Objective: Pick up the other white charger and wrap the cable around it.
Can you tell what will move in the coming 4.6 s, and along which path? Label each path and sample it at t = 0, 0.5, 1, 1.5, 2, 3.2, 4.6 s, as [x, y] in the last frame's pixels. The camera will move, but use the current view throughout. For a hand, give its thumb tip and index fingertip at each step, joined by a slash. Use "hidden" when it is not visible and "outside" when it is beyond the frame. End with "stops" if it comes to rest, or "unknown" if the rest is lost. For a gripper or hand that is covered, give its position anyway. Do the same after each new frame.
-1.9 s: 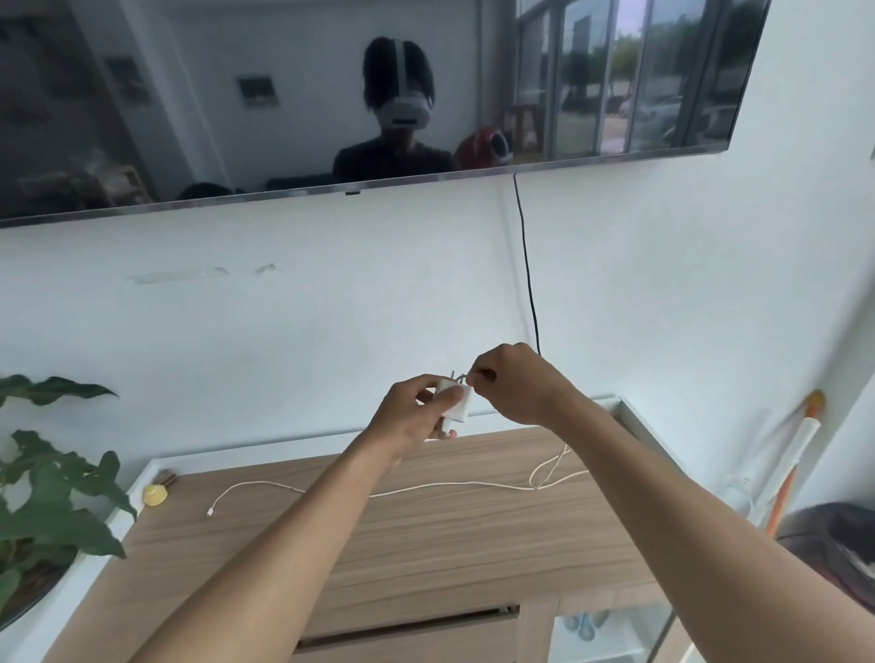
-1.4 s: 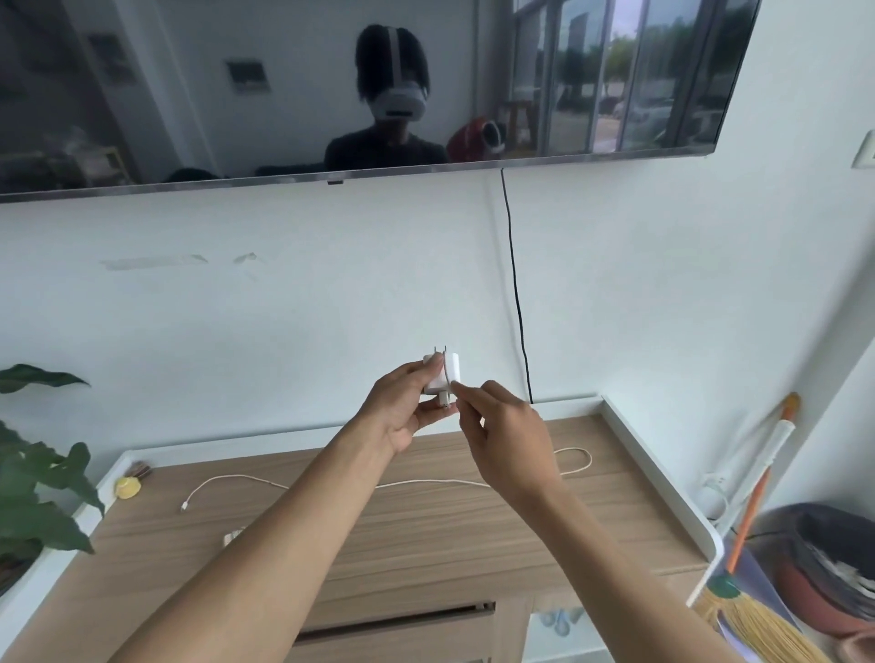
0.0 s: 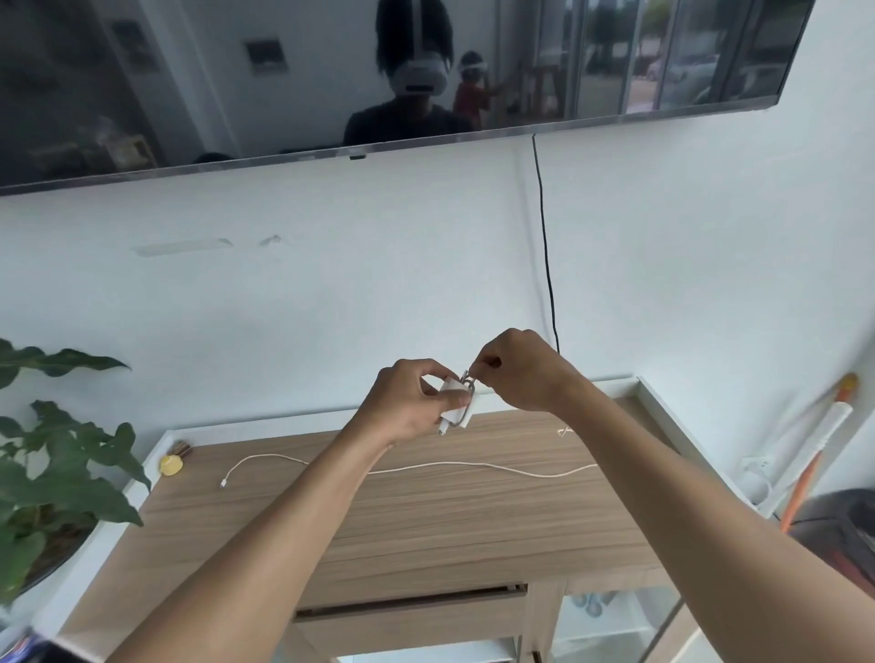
white plug charger with cable: [457, 403] [452, 386] [458, 362] [466, 441] [431, 409] [447, 415] [409, 380]
left hand: [470, 393]/[462, 384] [458, 371]/[454, 382] [450, 351]/[458, 364] [469, 430]/[467, 423] [429, 392]/[419, 402] [436, 410]/[445, 401] [397, 387]/[393, 375]
right hand: [481, 365]/[474, 381] [465, 375]/[456, 380] [471, 418]/[465, 427] [476, 402]/[479, 408] [439, 382]/[437, 389] [461, 375]/[446, 386] [413, 417]/[412, 441]

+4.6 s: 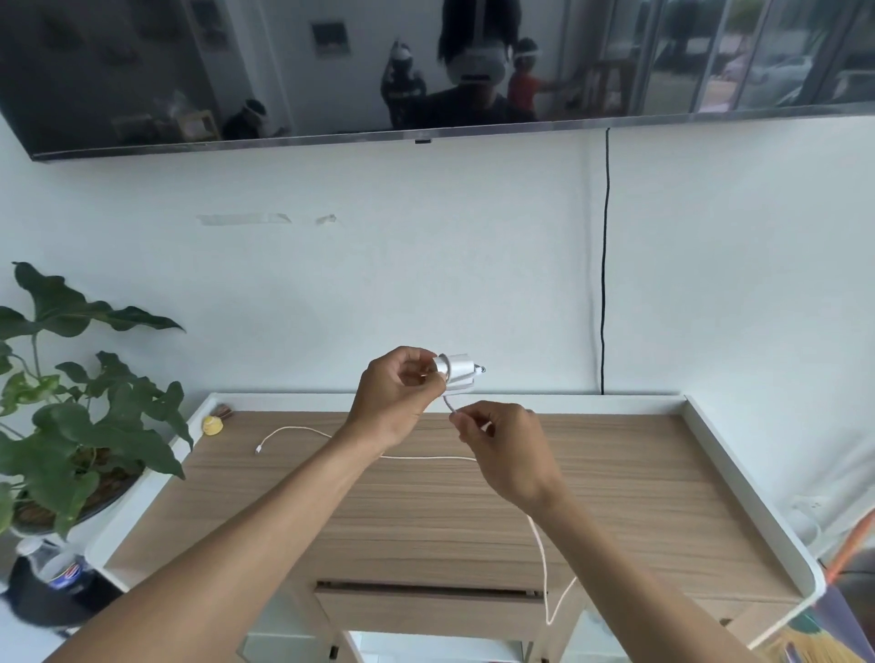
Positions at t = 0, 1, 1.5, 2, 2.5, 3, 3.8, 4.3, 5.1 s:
white plug charger with cable: [458, 372] [463, 372] [441, 378] [447, 399] [450, 415] [449, 376] [464, 419] [457, 377] [446, 411]
left hand: [445, 378]/[441, 366] [445, 371]/[456, 366] [424, 377]/[432, 384] [444, 396]/[443, 392] [434, 405]/[443, 400] [430, 370]/[446, 380] [446, 412]/[451, 408] [440, 372]/[457, 381] [430, 405]/[434, 399]
right hand: [459, 411]/[455, 434] [486, 387]/[477, 409] [444, 420]/[453, 444] [466, 396]/[476, 412] [446, 387]/[450, 391] [466, 389]/[466, 420] [475, 389]/[475, 400] [475, 391]/[475, 423] [464, 372]/[460, 384]

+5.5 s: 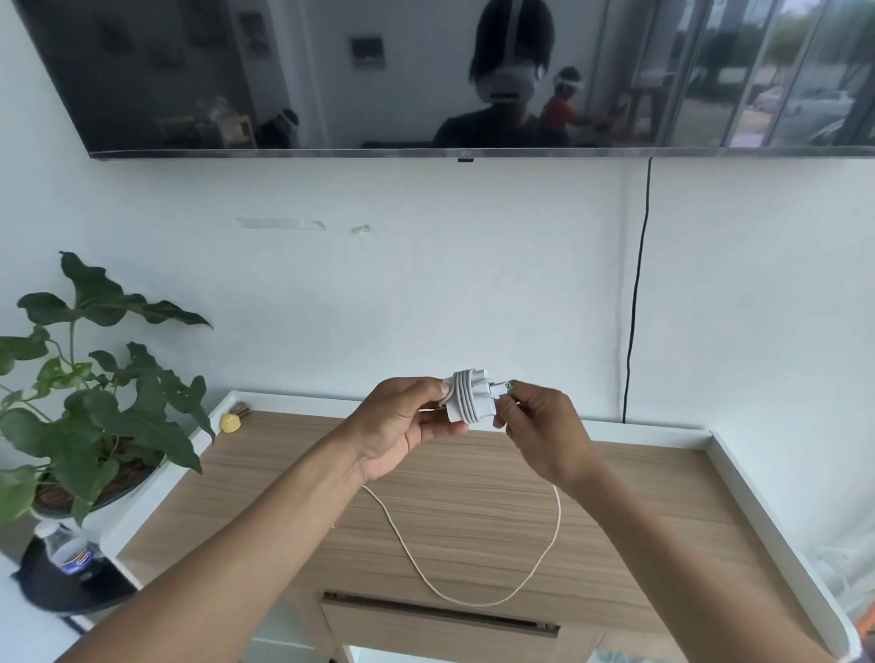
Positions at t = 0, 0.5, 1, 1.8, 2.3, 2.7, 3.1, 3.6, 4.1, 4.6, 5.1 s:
white plug charger with cable: [470, 395] [469, 402] [501, 420] [500, 409] [510, 451] [511, 382] [501, 391] [533, 435] [513, 397] [503, 437] [504, 402]
left hand: [452, 390]/[468, 399] [458, 397]/[456, 401] [485, 410]/[492, 406] [481, 400]/[484, 405] [491, 438]/[498, 433] [497, 377]/[507, 391] [484, 386]/[485, 387] [512, 436]/[523, 414] [494, 393]/[499, 391] [484, 440]/[488, 424] [483, 396]/[502, 405]
right hand: [499, 396]/[498, 423] [486, 429]/[502, 456] [520, 380]/[518, 395] [511, 429]/[528, 454] [510, 407]/[516, 416] [499, 424]/[502, 453] [493, 420]/[500, 440] [545, 373]/[534, 384] [506, 432]/[496, 457] [530, 389]/[524, 396] [524, 422]/[543, 455]

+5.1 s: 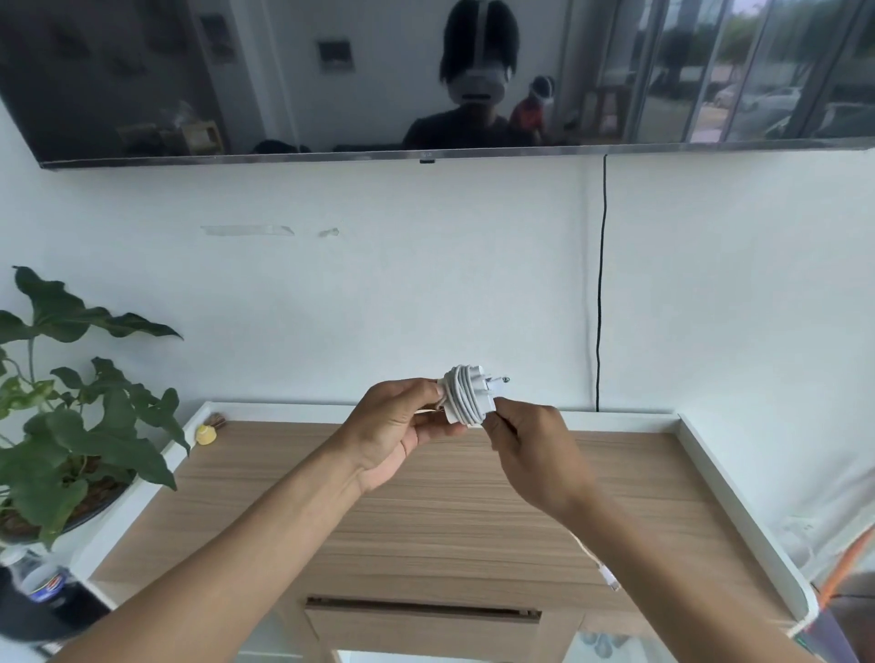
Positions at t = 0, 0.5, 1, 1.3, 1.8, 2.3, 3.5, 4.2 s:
white plug charger with cable: [468, 395] [469, 420] [475, 417] [473, 403] [473, 399] [476, 395] [461, 398] [456, 404]
left hand: [447, 390]/[466, 399] [453, 415]/[456, 412] [455, 408]/[474, 419] [453, 404]/[472, 413] [464, 404]/[456, 399] [474, 411]/[469, 373] [462, 412]/[459, 368] [461, 413]/[458, 368]
right hand: [488, 413]/[506, 444] [495, 386]/[489, 392] [514, 413]/[499, 437] [494, 425]/[500, 460] [498, 423]/[485, 451] [502, 417]/[490, 441] [493, 397]/[485, 392] [486, 403]/[477, 388]

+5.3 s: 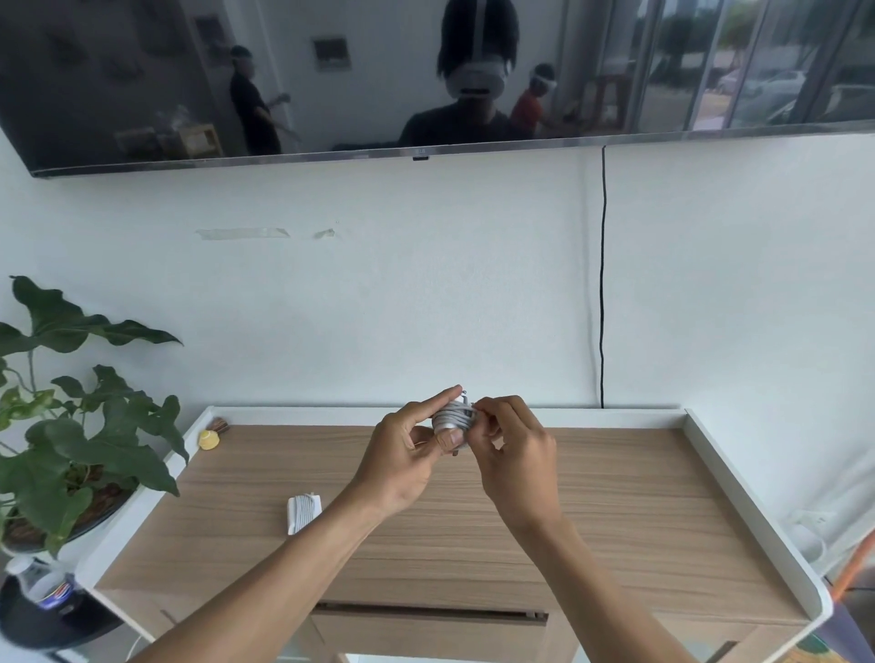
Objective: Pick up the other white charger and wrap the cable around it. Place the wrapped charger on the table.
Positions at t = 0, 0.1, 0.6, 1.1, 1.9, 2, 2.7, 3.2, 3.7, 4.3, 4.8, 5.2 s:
white plug charger with cable: [454, 420] [456, 419] [456, 422] [452, 420] [437, 438] [437, 439] [422, 444] [415, 447] [387, 463] [376, 490] [373, 504] [372, 503]
left hand: [463, 435]/[462, 386] [465, 435]/[465, 386] [459, 434]/[461, 388] [456, 433]/[455, 387] [441, 444]/[444, 401] [439, 446]/[444, 404] [422, 451]/[424, 416] [412, 464]/[412, 427] [378, 481]/[374, 445] [365, 497]/[365, 470] [362, 505]/[362, 482] [362, 514]/[360, 478]
right hand: [481, 416]/[473, 414] [484, 412]/[476, 414] [485, 410]/[470, 395] [478, 406]/[461, 396] [475, 430]/[438, 417] [476, 430]/[441, 426] [435, 442]/[435, 397] [424, 470]/[422, 427] [396, 473]/[386, 430] [382, 491]/[371, 447] [379, 505]/[372, 466] [381, 503]/[379, 465]

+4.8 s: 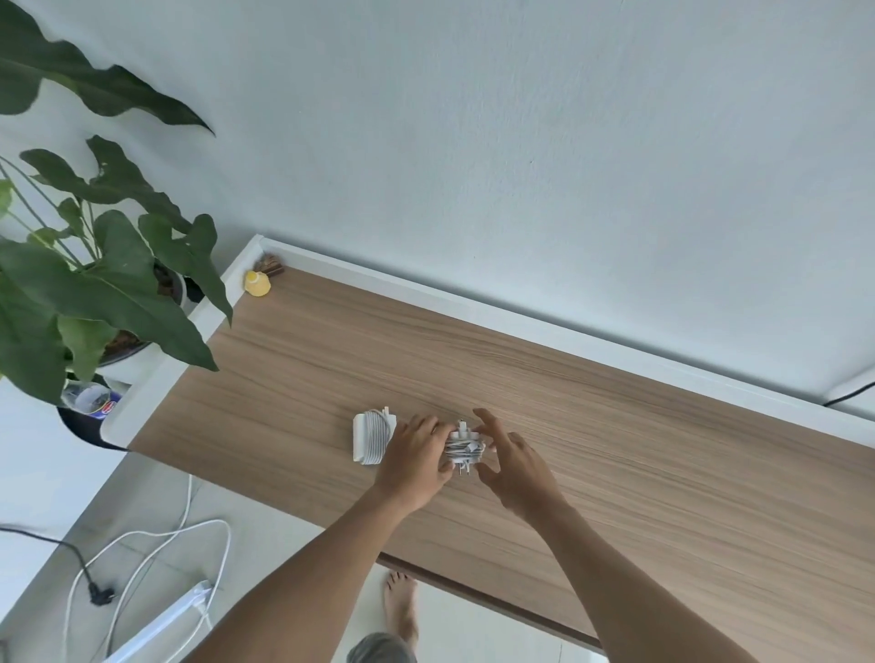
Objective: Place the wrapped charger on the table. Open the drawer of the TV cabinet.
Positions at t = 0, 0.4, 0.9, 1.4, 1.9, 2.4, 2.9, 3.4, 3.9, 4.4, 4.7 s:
wood-front cabinet drawer: [492, 601] [492, 601] [492, 601] [492, 601] [492, 601] [500, 607] [495, 626] outside outside outside outside
left hand: [453, 457]/[457, 420] [454, 473]/[456, 420] [474, 504]/[474, 505] [460, 657]/[465, 649] [428, 646]/[425, 638] [415, 585]/[422, 593] [444, 636]/[454, 617] outside outside outside outside
right hand: [478, 466]/[476, 409] [484, 471]/[489, 415] [528, 515]/[519, 512] outside outside/[531, 638] outside/[522, 629] outside/[520, 646] outside outside outside outside

